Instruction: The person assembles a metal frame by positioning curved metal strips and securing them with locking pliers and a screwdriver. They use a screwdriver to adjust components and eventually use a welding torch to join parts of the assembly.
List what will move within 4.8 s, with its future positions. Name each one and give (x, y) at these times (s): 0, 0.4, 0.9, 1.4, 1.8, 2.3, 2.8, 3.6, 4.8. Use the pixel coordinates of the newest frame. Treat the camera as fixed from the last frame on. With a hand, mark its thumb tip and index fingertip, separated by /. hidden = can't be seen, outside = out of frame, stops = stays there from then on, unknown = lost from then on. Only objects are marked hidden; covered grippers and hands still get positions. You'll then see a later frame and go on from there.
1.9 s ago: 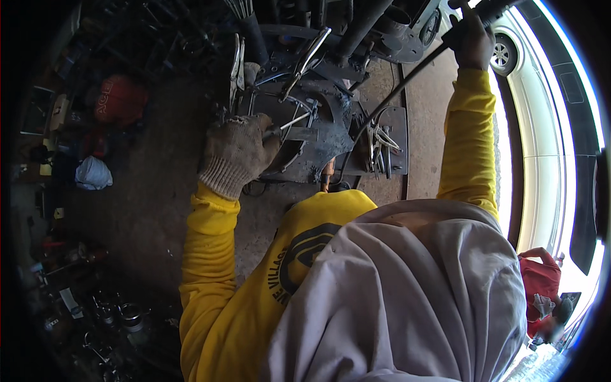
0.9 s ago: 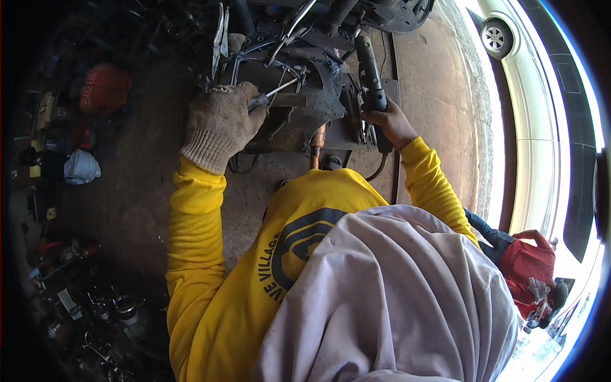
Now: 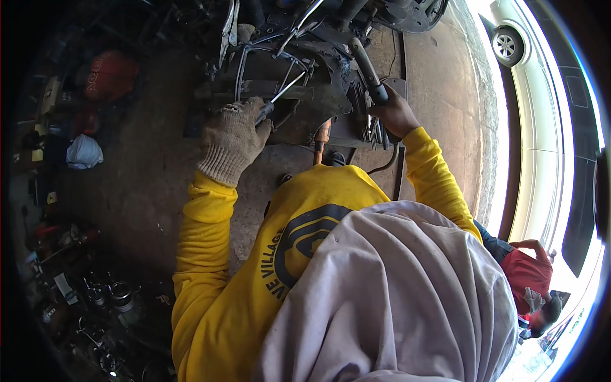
black welding electrode holder: (371, 78) (369, 100) (370, 112) (386, 128) (383, 125) (394, 118) (386, 117) (370, 129) (365, 152)
thin welding rod: hidden hidden hidden hidden hidden hidden (226, 64) (215, 87) (222, 99)
left hand: (264, 122)/(256, 106) (263, 132)/(251, 110) (250, 55)/(235, 40) outside outside unknown
right hand: (367, 110)/(373, 85) (364, 135)/(372, 106) (365, 144)/(376, 118) (375, 157)/(387, 131) (375, 156)/(388, 132) (382, 150)/(386, 128) (369, 161)/(368, 141) (355, 178)/(353, 153) (347, 195)/(349, 171)

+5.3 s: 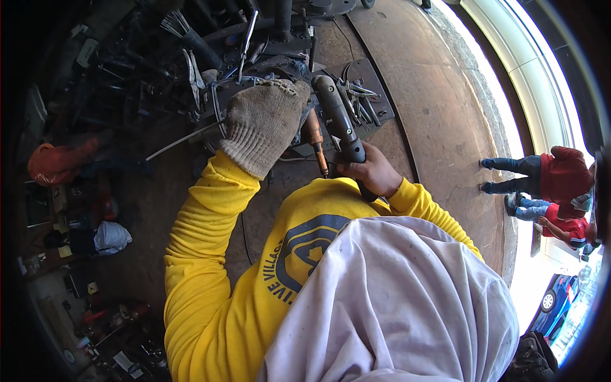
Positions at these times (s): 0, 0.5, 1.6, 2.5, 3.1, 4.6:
black welding electrode holder: (341, 126) (340, 126) (409, 124) (404, 157) (409, 151) hidden
thin welding rod: (202, 130) (203, 126) (358, 67) (372, 98) (379, 94) hidden
left hand: (296, 99)/(297, 92) (295, 98)/(295, 91) (256, 158)/(231, 138) (253, 157)/(239, 139) (250, 146)/(239, 131) (244, 153)/(233, 137)
right hand: (338, 170)/(336, 154) (337, 164)/(345, 153) (392, 145)/(394, 138) (378, 176)/(385, 168) (384, 171)/(390, 163) unknown

